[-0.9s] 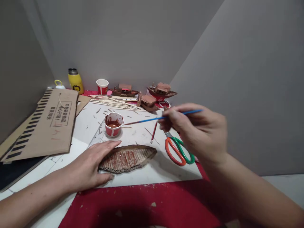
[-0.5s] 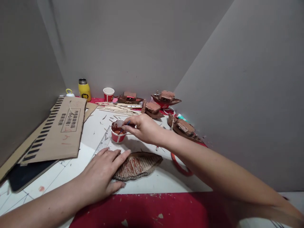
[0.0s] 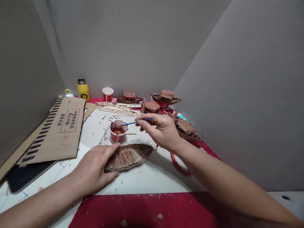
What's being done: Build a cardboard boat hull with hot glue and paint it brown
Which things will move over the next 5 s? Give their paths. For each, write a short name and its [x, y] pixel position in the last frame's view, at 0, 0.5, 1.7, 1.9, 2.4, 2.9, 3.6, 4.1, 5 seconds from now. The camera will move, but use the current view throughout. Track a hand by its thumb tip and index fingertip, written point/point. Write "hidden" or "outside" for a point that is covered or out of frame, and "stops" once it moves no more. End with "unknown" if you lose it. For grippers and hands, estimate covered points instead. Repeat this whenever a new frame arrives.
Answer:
blue paintbrush: [135, 123] [174, 146] [171, 161] [171, 157] [174, 162] [174, 163] [176, 164] [176, 162] [179, 160]
partly painted cardboard boat hull: [125, 158] [124, 156] [133, 163] [135, 165] [136, 168] stops
left hand: [114, 170]/[120, 146] [112, 167]/[117, 147] [115, 173]/[126, 153] [114, 174]/[127, 154] [116, 175]/[130, 158] [116, 175]/[130, 159] [118, 175]/[128, 155] [116, 176]/[130, 159] [116, 176]/[130, 158]
right hand: [138, 121]/[135, 122] [184, 146]/[181, 144] [178, 160]/[173, 160] [179, 158]/[175, 157] [180, 158]/[177, 160] [179, 159]/[176, 162] [181, 163]/[177, 162] [182, 159]/[178, 161] [184, 160]/[180, 160]

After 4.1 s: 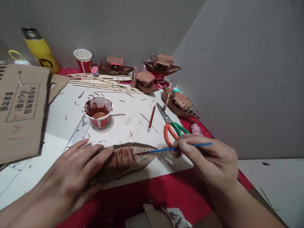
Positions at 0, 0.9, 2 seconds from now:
blue paintbrush: [173, 149] [177, 147] [176, 154]
left hand: [95, 174]/[112, 152] [95, 174]/[111, 151] [112, 174]/[130, 140]
right hand: [180, 145]/[176, 148] [182, 146]/[179, 148] [179, 155]/[175, 157]

